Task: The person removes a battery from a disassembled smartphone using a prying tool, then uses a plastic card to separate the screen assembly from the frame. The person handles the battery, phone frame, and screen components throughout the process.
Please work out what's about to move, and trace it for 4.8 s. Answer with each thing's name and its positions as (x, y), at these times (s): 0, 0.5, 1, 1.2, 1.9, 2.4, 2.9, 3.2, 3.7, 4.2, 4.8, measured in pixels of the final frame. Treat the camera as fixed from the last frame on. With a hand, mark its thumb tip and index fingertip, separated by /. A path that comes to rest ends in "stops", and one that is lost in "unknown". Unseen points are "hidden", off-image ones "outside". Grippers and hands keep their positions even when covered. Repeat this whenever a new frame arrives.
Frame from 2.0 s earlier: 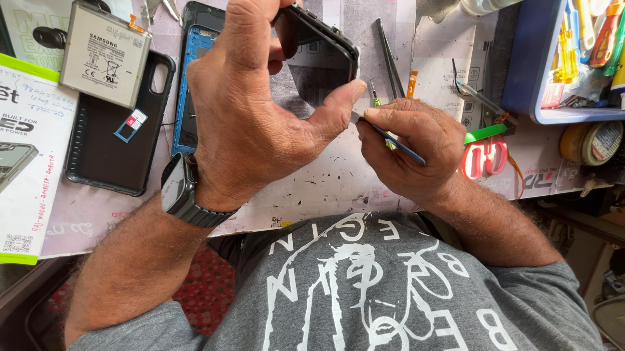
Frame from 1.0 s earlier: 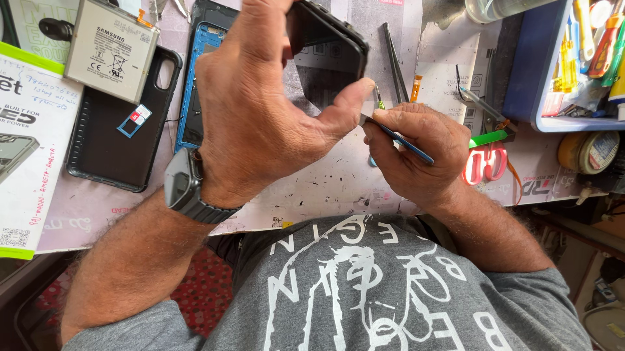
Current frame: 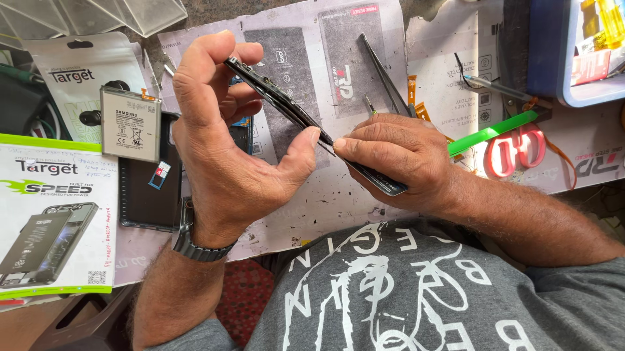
black smartphone frame and screen assembly: (281, 102) (282, 100) (283, 104) (283, 103) (284, 107) (275, 106) (267, 104) (269, 110) (269, 112) (269, 113) (261, 115)
blue-handled metal prying blade: (363, 171) (362, 172) (363, 174) (362, 174) (361, 173) (364, 165) (371, 157) (366, 158) (364, 155) (369, 147) (369, 160)
left hand: (312, 126)/(226, 53) (312, 128)/(228, 51) (311, 129)/(231, 47) (307, 132)/(229, 38) (305, 137)/(220, 38) (296, 131)/(217, 57) (282, 138)/(214, 79) (289, 142)/(217, 75) (286, 141)/(200, 71) (289, 140)/(202, 71) (287, 145)/(195, 77)
right hand: (343, 160)/(338, 143) (343, 162)/(338, 143) (341, 167)/(335, 147) (343, 166)/(335, 145) (344, 169)/(334, 149) (341, 155)/(335, 138) (338, 149)/(342, 135) (335, 148)/(328, 137) (330, 145)/(331, 139) (335, 148)/(337, 138) (341, 153)/(341, 147)

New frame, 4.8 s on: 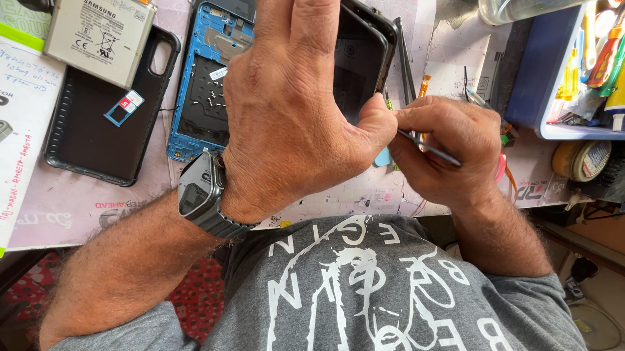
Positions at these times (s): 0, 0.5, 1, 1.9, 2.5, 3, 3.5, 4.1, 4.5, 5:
black smartphone frame and screen assembly: (357, 59) (364, 63) (358, 68) (367, 60) (364, 61) (363, 54) (375, 61) (378, 59) (373, 57) (360, 52)
blue-handled metal prying blade: (422, 144) (421, 143) (415, 155) (409, 154) (405, 162) (411, 161) (414, 161) (419, 159) (407, 150) (408, 162)
left hand: (351, 106)/outside (350, 107)/outside (351, 111)/outside (353, 105)/outside (357, 100)/outside (368, 91)/outside (374, 87)/outside (366, 89)/outside (366, 90)/outside (356, 95)/outside

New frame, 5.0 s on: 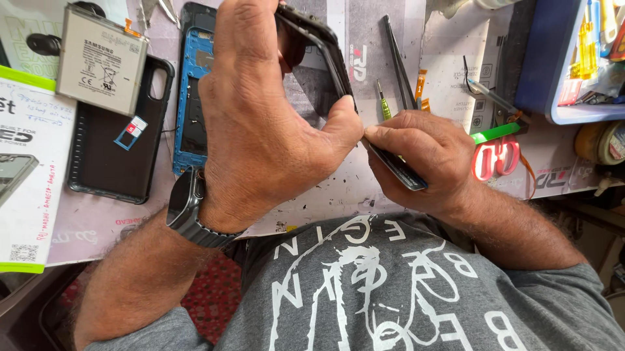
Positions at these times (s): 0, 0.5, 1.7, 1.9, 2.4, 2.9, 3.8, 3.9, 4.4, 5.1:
black smartphone frame and screen assembly: (314, 66) (321, 71) (335, 79) (337, 82) (336, 90) (334, 89) (311, 82) (307, 80) (305, 80) (301, 76)
blue-handled metal prying blade: (393, 164) (388, 162) (384, 166) (384, 169) (385, 174) (388, 176) (391, 163) (393, 161) (395, 168) (395, 168)
left hand: (325, 105)/outside (337, 102)/outside (345, 116)/outside (345, 116)/outside (338, 113)/outside (327, 106)/outside (304, 116)/(263, 24) (301, 116)/(267, 42) (303, 109)/(268, 31) (297, 106)/(264, 36)
right hand: (367, 144)/(374, 132) (366, 142)/(371, 132) (369, 157)/(375, 139) (371, 160)/(375, 139) (370, 165)/(375, 140) (372, 160)/(377, 142) (362, 152)/(367, 141) (361, 148)/(370, 138) (366, 149)/(377, 143) (380, 157)/(384, 143)

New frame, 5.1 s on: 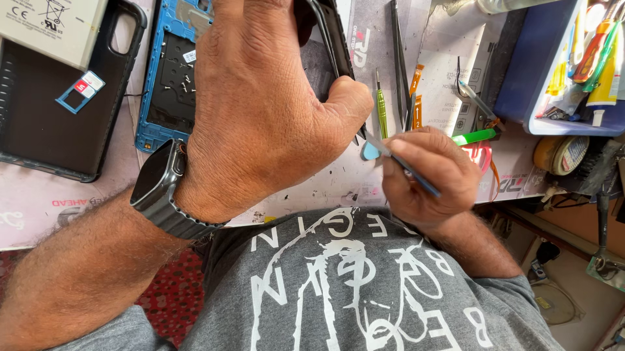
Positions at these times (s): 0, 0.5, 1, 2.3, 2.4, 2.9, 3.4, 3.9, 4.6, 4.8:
black smartphone frame and screen assembly: (324, 51) (331, 46) (336, 40) (327, 39) (328, 41) (332, 38) (331, 45) (327, 47) (337, 49) (336, 50)
blue-handled metal prying blade: (402, 164) (391, 154) (387, 145) (376, 127) (378, 129) (380, 138) (378, 143) (373, 133) (367, 131) hidden
left hand: (310, 85)/outside (315, 76)/outside (320, 61)/outside (324, 24)/outside (323, 26)/outside (331, 20)/outside (326, 29)/outside (321, 34)/outside (330, 38)/outside (329, 38)/outside
right hand: (384, 151)/(397, 137) (379, 151)/(390, 144) (376, 142)/(388, 134) (376, 139)/(388, 129) (377, 140)/(389, 130) (372, 137)/(387, 128) (369, 141)/(384, 133) (371, 143)/(382, 137) (364, 143)/(376, 140) (362, 143)/(374, 140)

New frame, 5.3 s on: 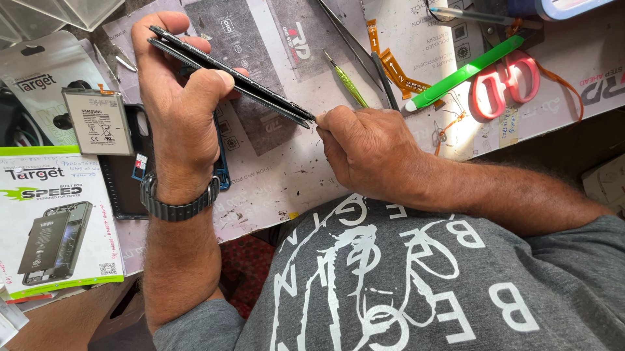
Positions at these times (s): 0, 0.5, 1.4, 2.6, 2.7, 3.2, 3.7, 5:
black smartphone frame and screen assembly: (234, 78) (233, 79) (236, 79) (225, 85) (232, 88) (251, 94) (247, 92) (244, 100)
blue-handled metal prying blade: hidden hidden hidden (345, 132) (339, 133) (370, 157) (333, 139) (402, 141)
left hand: (214, 76)/(177, 13) (215, 77)/(178, 17) (217, 76)/(186, 25) (187, 80)/(177, 19) (188, 83)/(185, 21) (193, 78)/(223, 30) (191, 81)/(217, 32) (258, 121)/(161, 14)
right hand: (320, 134)/(327, 129) (320, 131)/(327, 124) (320, 132)/(327, 126) (337, 131)/(343, 119) (343, 135)/(344, 121) (346, 163)/(355, 140) (346, 139)/(338, 136) (388, 138)/(417, 115)

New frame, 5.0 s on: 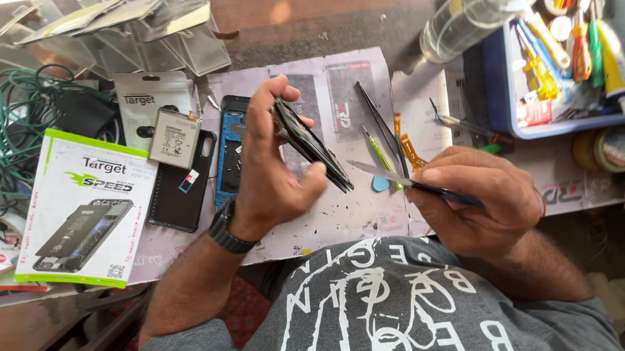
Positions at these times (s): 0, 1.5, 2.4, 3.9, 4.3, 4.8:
black smartphone frame and screen assembly: (311, 144) (298, 131) (283, 122) (336, 154) (347, 155) (351, 156)
blue-handled metal prying blade: (420, 185) (378, 172) stops
left hand: (314, 161)/(280, 83) (288, 143)/(259, 82) (267, 135)/(230, 76) (354, 195)/(344, 103) (347, 194)/(345, 116) (345, 181)/(338, 114)
right hand: (408, 186)/(431, 171) (371, 176)/(372, 138) (337, 183)/(355, 101) (356, 179)/(375, 109) (360, 183)/(378, 102) (363, 183)/(377, 104)

